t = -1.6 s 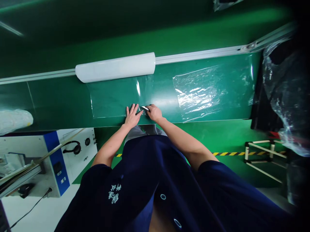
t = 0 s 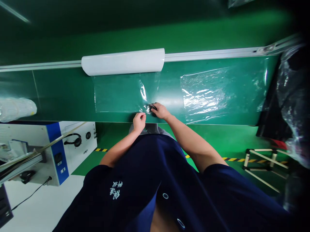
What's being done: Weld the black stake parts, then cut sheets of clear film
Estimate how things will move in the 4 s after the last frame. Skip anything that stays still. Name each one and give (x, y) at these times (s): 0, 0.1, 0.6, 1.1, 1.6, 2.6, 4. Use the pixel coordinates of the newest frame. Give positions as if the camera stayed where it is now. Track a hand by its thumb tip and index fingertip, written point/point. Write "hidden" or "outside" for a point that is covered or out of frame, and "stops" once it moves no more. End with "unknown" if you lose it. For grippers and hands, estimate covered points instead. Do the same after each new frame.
clear film length attached to roll: (125, 93) (125, 93) (125, 93) (126, 94) (125, 96) (127, 97) (130, 102)
left hand: (145, 115)/(146, 115) (146, 114)/(148, 113) (149, 114)/(151, 115) (150, 118)/(153, 119) (148, 124)/(150, 125) (136, 120)/(137, 119) (131, 109)/(130, 104)
right hand: (151, 110)/(149, 107) (153, 107)/(150, 106) (152, 107)/(150, 106) (152, 107)/(150, 106) (150, 115)/(148, 106) (151, 118)/(149, 107) unknown

